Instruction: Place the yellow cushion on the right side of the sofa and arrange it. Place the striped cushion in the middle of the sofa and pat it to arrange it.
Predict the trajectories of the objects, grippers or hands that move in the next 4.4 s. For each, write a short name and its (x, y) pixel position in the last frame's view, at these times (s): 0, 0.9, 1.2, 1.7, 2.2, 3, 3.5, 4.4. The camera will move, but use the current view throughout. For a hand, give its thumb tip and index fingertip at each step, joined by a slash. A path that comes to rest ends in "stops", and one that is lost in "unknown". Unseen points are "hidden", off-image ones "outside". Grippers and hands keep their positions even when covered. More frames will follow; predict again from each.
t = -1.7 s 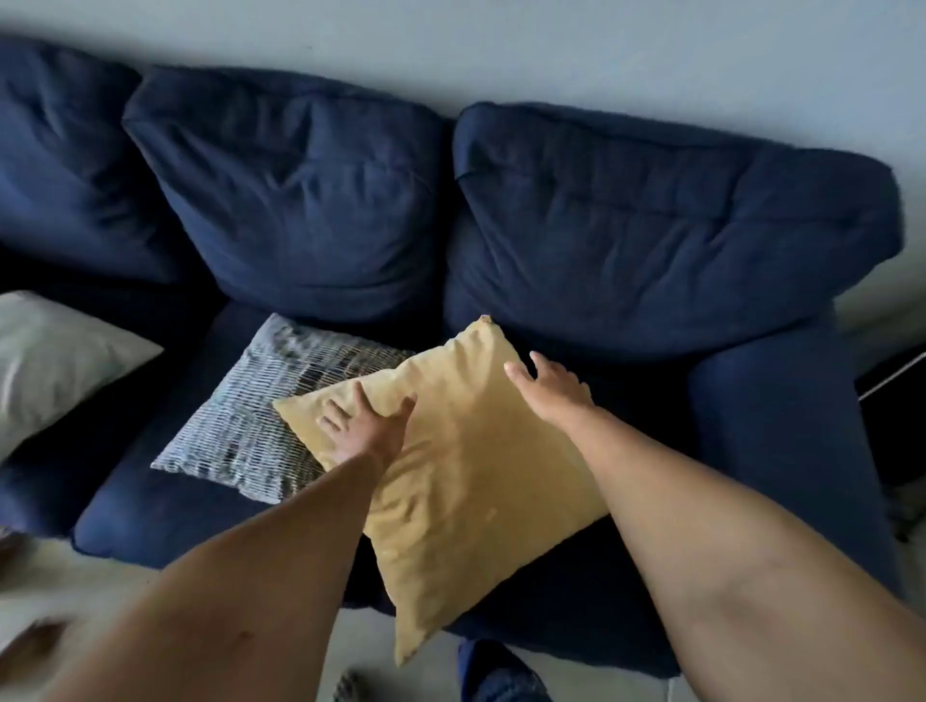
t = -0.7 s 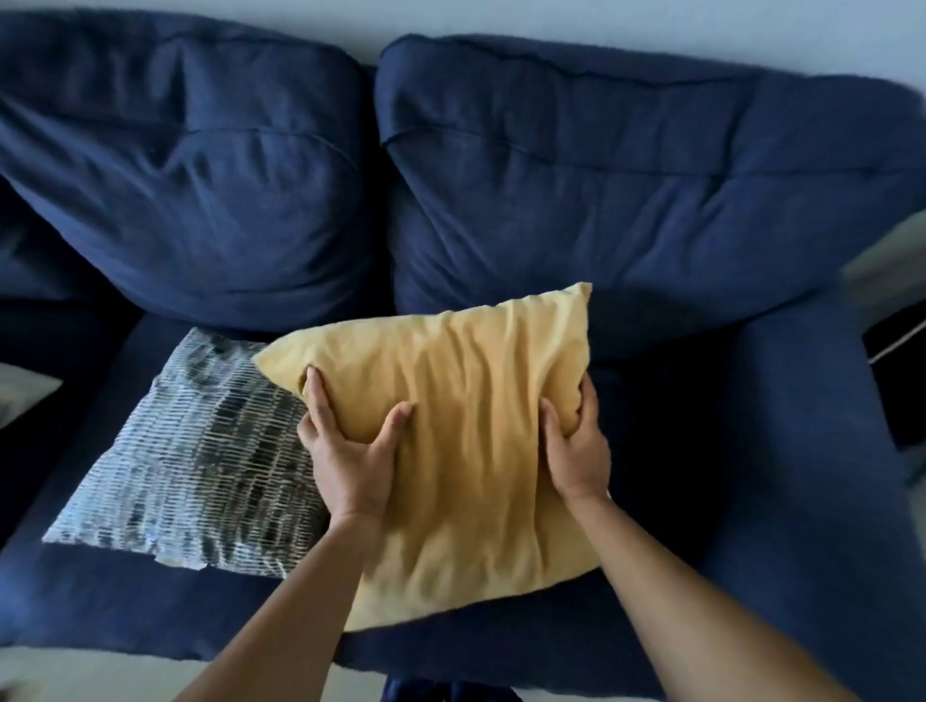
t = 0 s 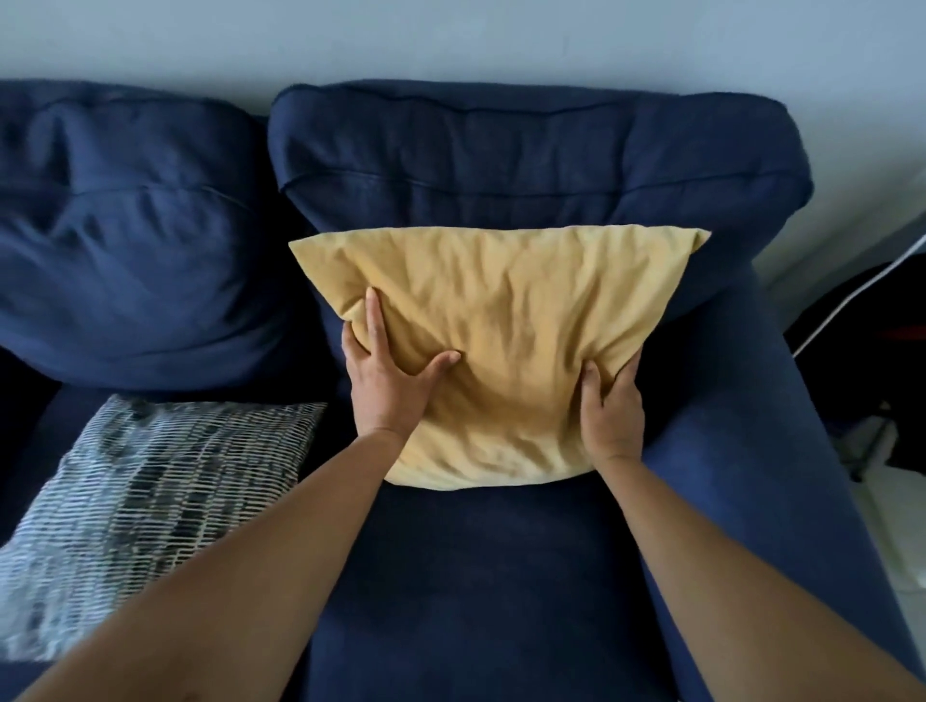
yellow cushion: (499, 347) (295, 395) stops
black and white striped cushion: (152, 507) (152, 507) (127, 529) (107, 523) (44, 365) outside (54, 336) (76, 343)
left hand: (462, 349)/(367, 286) (89, 452)/(51, 424) (71, 470)/(46, 449) (52, 452)/(42, 430) outside outside outside (65, 336)/(39, 299)
right hand: (589, 364)/(636, 340) (220, 421)/(255, 391) (198, 459)/(265, 444) (180, 438)/(249, 419) (145, 362)/(194, 329) (133, 282)/(176, 257) (152, 276)/(168, 238) (147, 317)/(133, 273)

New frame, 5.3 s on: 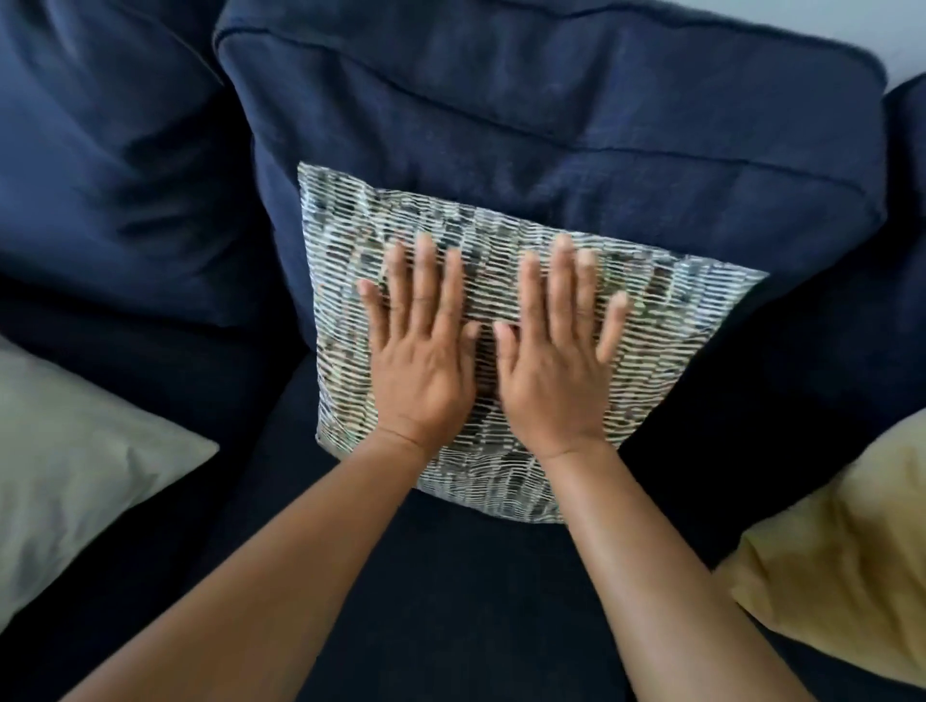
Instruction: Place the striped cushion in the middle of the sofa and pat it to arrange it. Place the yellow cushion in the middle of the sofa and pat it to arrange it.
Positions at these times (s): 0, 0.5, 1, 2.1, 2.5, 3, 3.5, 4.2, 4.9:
yellow cushion: (861, 557) (861, 557) (861, 557) outside outside outside outside outside outside
black and white striped cushion: (499, 340) (499, 349) (492, 357) (500, 369) stops
left hand: (467, 313)/(443, 251) (489, 282)/(484, 215) (406, 260)/(367, 193) outside outside outside outside outside outside
right hand: (505, 320)/(539, 255) (531, 316)/(563, 247) (632, 338)/(682, 280) outside outside outside outside outside outside

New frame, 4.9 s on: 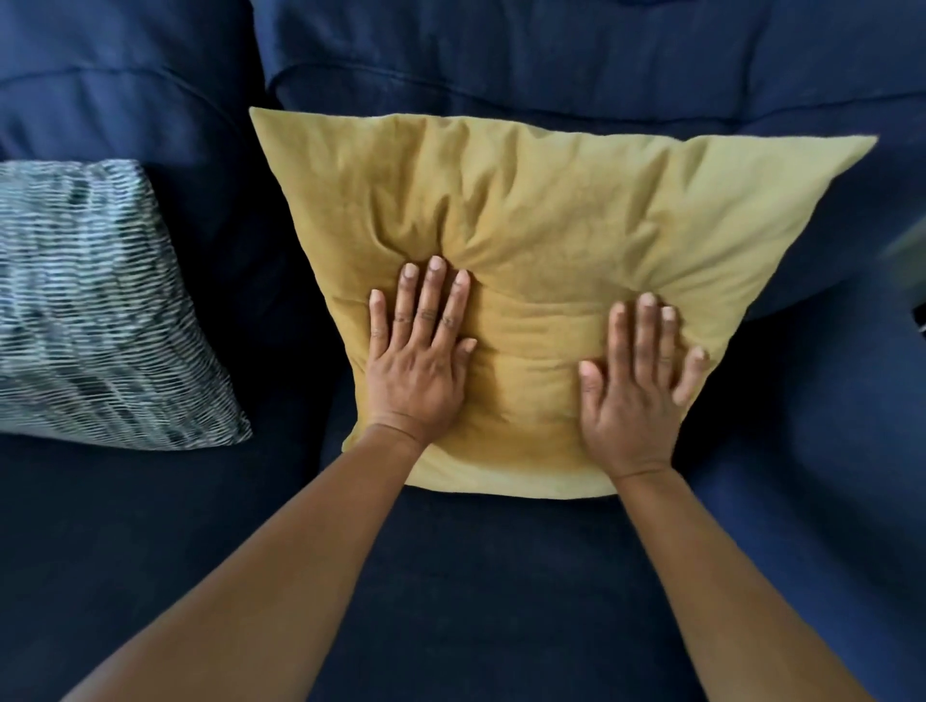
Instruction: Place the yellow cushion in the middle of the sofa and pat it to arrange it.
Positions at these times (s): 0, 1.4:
left hand: (467, 332)/(450, 271) (512, 225)/(489, 175)
right hand: (590, 359)/(625, 307) (554, 229)/(556, 179)

